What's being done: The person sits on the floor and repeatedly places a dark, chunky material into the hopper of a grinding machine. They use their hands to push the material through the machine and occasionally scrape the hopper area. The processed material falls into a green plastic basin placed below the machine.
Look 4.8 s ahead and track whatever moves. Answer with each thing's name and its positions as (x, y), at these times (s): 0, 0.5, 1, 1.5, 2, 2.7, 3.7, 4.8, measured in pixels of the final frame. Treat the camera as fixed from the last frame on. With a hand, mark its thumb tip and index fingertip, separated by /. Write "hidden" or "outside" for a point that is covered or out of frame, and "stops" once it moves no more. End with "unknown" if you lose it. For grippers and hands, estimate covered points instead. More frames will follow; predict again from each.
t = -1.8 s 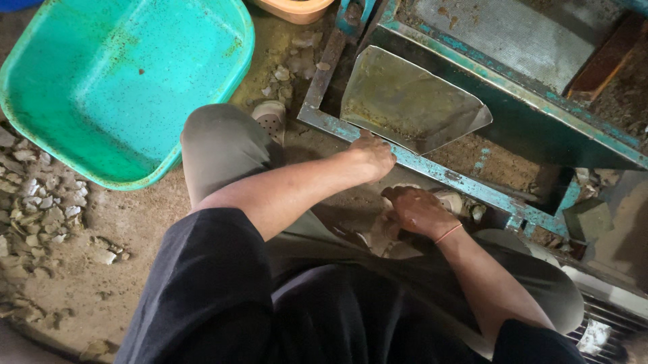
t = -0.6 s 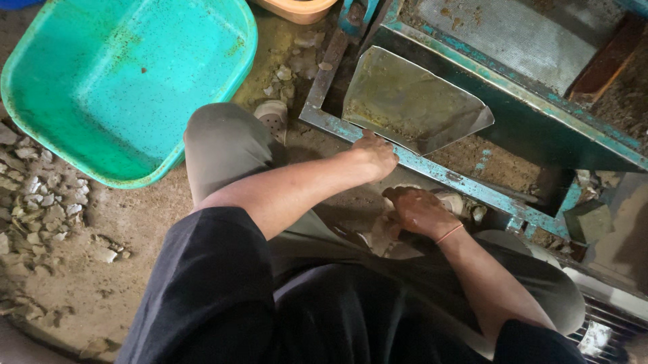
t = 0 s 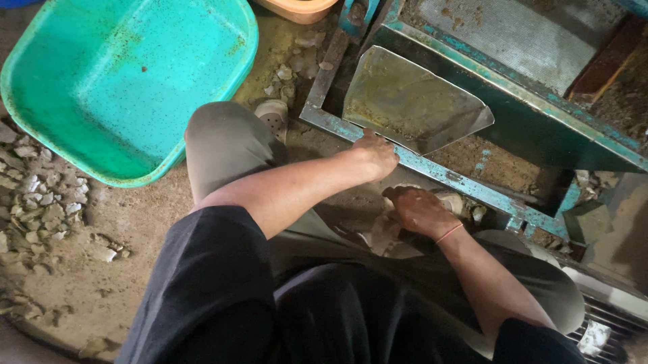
left hand: (370, 178)/(389, 162) (372, 178)/(387, 164) (373, 180)/(386, 166) (372, 177)/(387, 164) (374, 176)/(389, 162) (372, 175)/(388, 162) (375, 172)/(391, 160) (401, 174)/(405, 171)
right hand: (386, 214)/(384, 194) (388, 214)/(384, 193) (386, 213)/(383, 194) (388, 214)/(384, 193) (387, 213)/(391, 197) (396, 209)/(388, 192) (397, 211)/(393, 200) (408, 210)/(418, 203)

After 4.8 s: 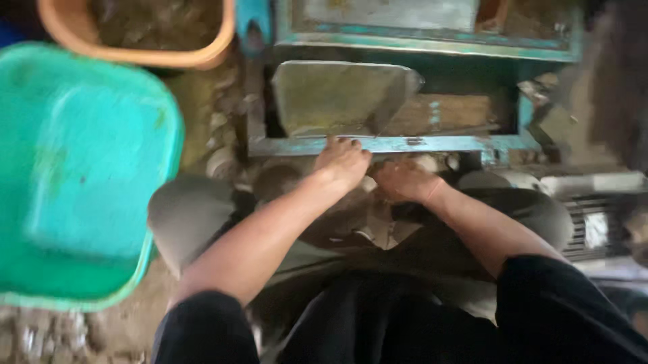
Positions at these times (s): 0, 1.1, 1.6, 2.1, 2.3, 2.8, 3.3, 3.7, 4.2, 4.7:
reddish-brown wooden brush: (491, 12) outside outside outside outside outside outside outside outside outside
left hand: (359, 164)/(362, 160) (346, 189)/(361, 173) (354, 188)/(359, 173) (357, 182)/(359, 177) (354, 186)/(359, 179) (353, 187)/(356, 173) (347, 183)/(352, 173) (346, 187)/(349, 182) (353, 183)/(357, 175) (340, 192)/(343, 183)
right hand: (382, 193)/(387, 182) outside/(503, 2) outside outside outside outside outside outside/(483, 7) (431, 92)/(460, 72) (380, 166)/(390, 148)

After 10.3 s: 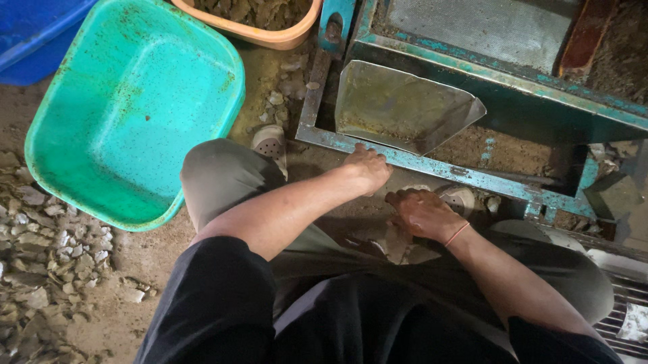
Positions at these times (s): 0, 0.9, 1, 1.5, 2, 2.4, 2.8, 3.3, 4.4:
left hand: (366, 183)/(384, 170) (368, 182)/(385, 170) (366, 182)/(387, 169) (369, 185)/(384, 171) (372, 185)/(384, 169) (374, 178)/(384, 166) (363, 187)/(372, 168) (355, 193)/(359, 168) (369, 182)/(377, 167)
right hand: (388, 222)/(389, 201) (387, 222)/(389, 202) (388, 222)/(388, 201) (390, 223)/(393, 203) (392, 225)/(391, 202) (404, 221)/(399, 202) (406, 219)/(405, 198) (408, 225)/(411, 199) (396, 226)/(399, 202)

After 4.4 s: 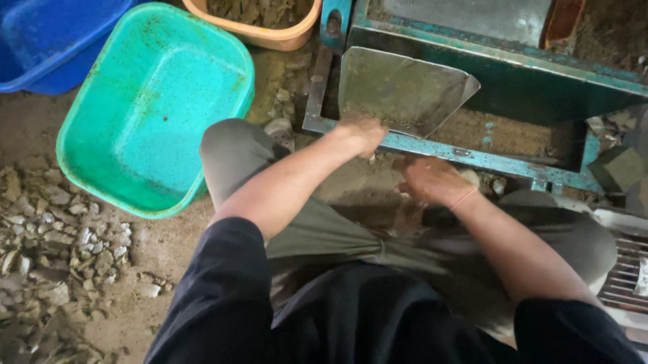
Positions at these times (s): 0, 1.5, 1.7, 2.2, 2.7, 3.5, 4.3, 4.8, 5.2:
left hand: (368, 154)/(375, 140) (366, 158)/(382, 129) (364, 154)/(380, 125) (356, 153)/(369, 125) (362, 159)/(376, 126) (343, 177)/(348, 166) (344, 179)/(352, 160) (346, 179)/(354, 158) (345, 176)/(354, 154)
right hand: (397, 191)/(398, 169) (385, 201)/(390, 191) (394, 196)/(399, 184) (405, 187)/(415, 174) (405, 194)/(415, 173) (366, 219)/(366, 205) (355, 226)/(352, 220) (362, 220)/(361, 213) (368, 220)/(361, 213)

